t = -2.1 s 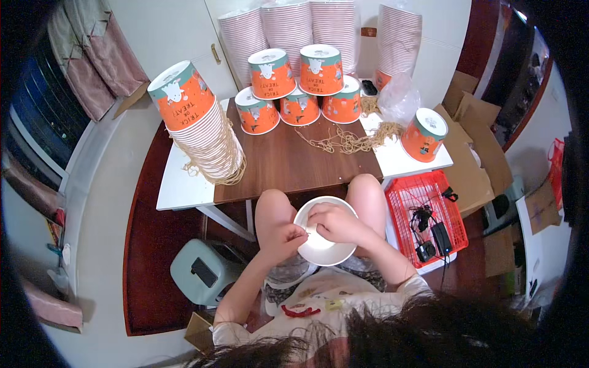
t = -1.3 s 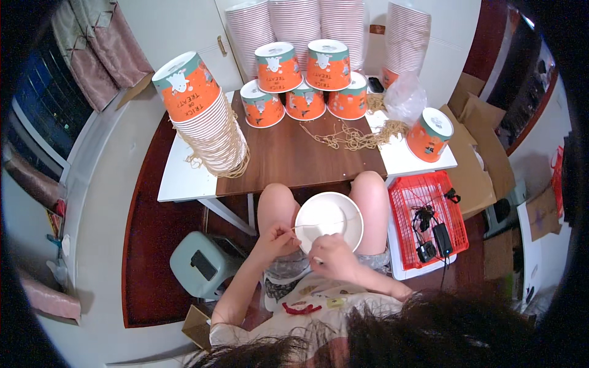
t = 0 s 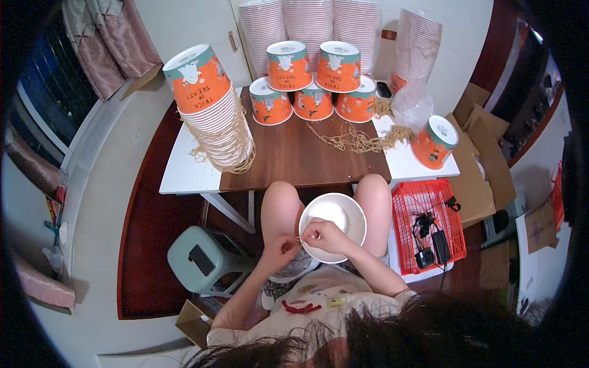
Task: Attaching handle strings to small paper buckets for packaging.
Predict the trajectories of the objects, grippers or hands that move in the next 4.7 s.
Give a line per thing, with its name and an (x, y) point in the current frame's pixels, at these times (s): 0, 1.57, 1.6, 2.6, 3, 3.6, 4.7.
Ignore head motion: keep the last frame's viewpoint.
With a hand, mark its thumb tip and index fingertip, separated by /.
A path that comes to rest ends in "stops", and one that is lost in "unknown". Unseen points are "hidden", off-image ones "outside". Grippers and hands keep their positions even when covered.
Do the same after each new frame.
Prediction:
left hand: (299, 249)/(294, 244) (295, 239)/(295, 233) (294, 238)/(294, 233) (298, 240)/(301, 241) (297, 236)/(300, 239) (301, 242)/(303, 241) (298, 231)/(297, 226)

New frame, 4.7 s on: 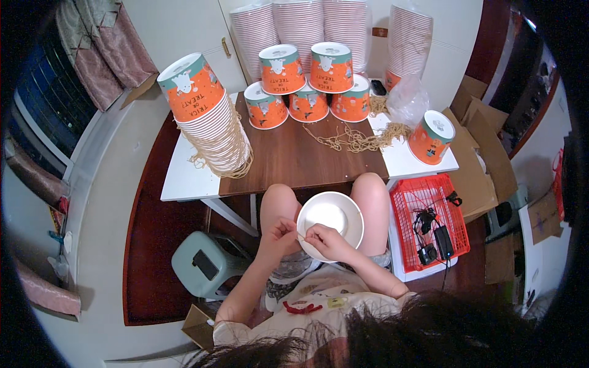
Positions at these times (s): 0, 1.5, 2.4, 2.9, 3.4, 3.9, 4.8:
tan twine handle string: (300, 235) (314, 263) (329, 274) (304, 268) (304, 273) (304, 274) (303, 278)
left hand: (296, 233)/(295, 227) (313, 269)/(317, 268) (304, 259)/(304, 259) (298, 266)/(301, 269) (299, 266)/(306, 267) (300, 267)/(305, 271) (297, 258)/(297, 262)
right hand: (308, 241)/(309, 238) (334, 276)/(332, 272) (347, 284)/(344, 282) (313, 301)/(307, 291) (305, 297)/(305, 291) (307, 298)/(304, 292) (306, 307)/(298, 303)

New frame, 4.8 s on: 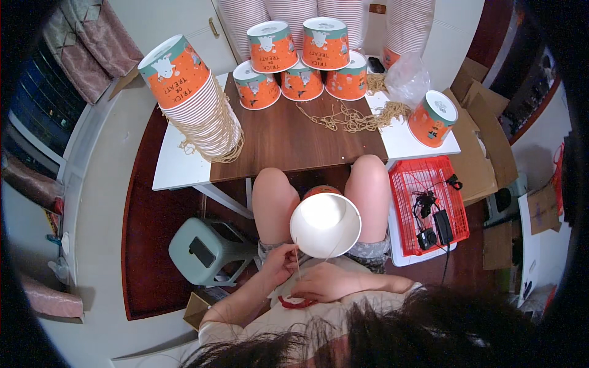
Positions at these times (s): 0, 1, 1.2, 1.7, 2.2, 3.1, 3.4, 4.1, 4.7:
orange Halloween paper bucket: (325, 223) (321, 199) (222, 81) (157, 31) (171, 62) (178, 67) (173, 69) stops
orange Halloween paper bucket: (271, 47) (271, 47) (271, 47) (271, 47) (271, 47) (261, 39) (262, 89) (323, 223) (329, 221)
tan twine handle string: (299, 267) (300, 251) (295, 138) (179, 74) (207, 101) hidden hidden hidden hidden
left hand: (293, 245)/(293, 249) (286, 194)/(279, 192) (190, 135)/(184, 137) (137, 65)/(136, 66) (149, 102)/(145, 98) (179, 67)/(161, 47) (232, 117)/(198, 84) (294, 210)/(292, 197) (302, 214)/(299, 201)
right hand: (302, 299)/(294, 294) (319, 283)/(315, 275) (286, 211)/(286, 206) (195, 99)/(191, 93) (209, 126)/(207, 120) (270, 34)/(271, 29) (294, 61)/(297, 61) (336, 106)/(340, 106) (331, 89)/(334, 90)

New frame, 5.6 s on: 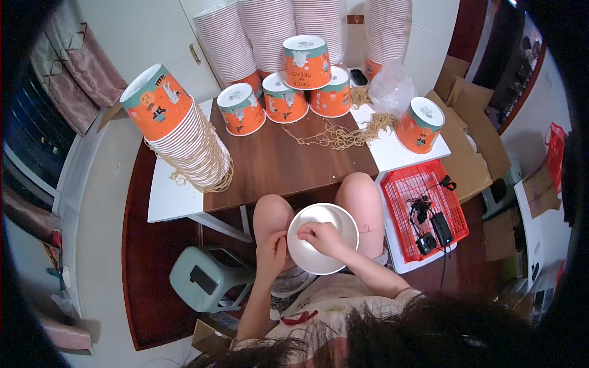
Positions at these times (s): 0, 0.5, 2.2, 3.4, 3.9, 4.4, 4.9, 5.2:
tan twine handle string: (363, 229) (365, 230) (276, 228) (298, 214) (307, 185) (296, 222) (286, 233) (289, 224)
left hand: (283, 237)/(286, 232) (282, 234)/(285, 227) (256, 228)/(257, 227) (294, 219)/(296, 219) (292, 222)/(296, 226) (287, 220)/(292, 224) (285, 226)/(285, 224) (286, 223)/(283, 221)
right hand: (300, 235)/(300, 234) (297, 231)/(298, 231) (304, 237)/(303, 226) (299, 206)/(297, 199) (332, 162)/(326, 156) (302, 224)/(304, 220) (288, 254)/(287, 251) (289, 229)/(293, 222)

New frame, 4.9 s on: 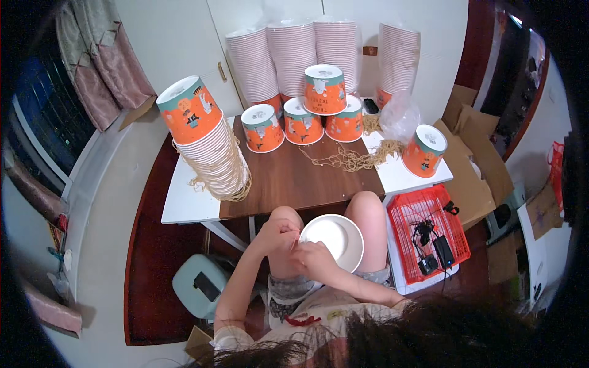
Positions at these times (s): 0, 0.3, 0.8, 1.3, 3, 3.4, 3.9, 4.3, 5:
right hand: (298, 260)/(297, 257) (301, 237)/(305, 231) (303, 237)/(304, 235) (303, 237)/(303, 237) (304, 238)/(305, 235) (306, 240)/(306, 236) (309, 243)/(311, 240) (312, 243)/(312, 240) (308, 239)/(305, 233)

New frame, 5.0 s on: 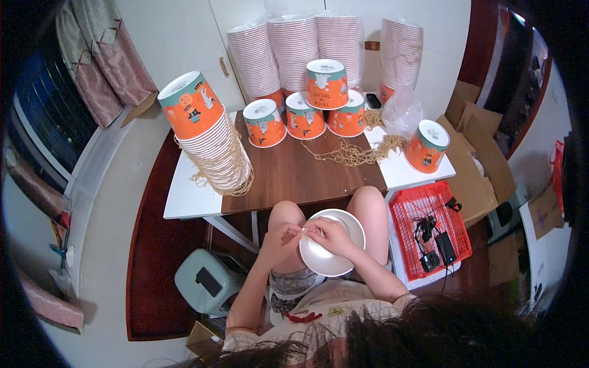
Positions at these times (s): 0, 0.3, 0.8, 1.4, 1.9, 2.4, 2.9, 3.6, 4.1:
tan twine handle string: (304, 230) (298, 233) (297, 235) (303, 238) (306, 246) (306, 247) (308, 250) (307, 270) (302, 275)
left hand: (299, 236)/(298, 231) (297, 237)/(295, 230) (295, 236)/(292, 229) (303, 241)/(304, 239) (307, 255)/(307, 255) (307, 256)/(303, 253) (306, 257)/(305, 255) (297, 271)/(297, 270) (302, 274)/(306, 278)
right hand: (309, 235)/(306, 228) (304, 238)/(298, 230) (305, 237)/(305, 234) (308, 237)/(308, 235) (315, 255)/(315, 252) (313, 256)/(313, 252) (316, 260)/(316, 258) (314, 297)/(318, 296) (307, 316)/(308, 314)

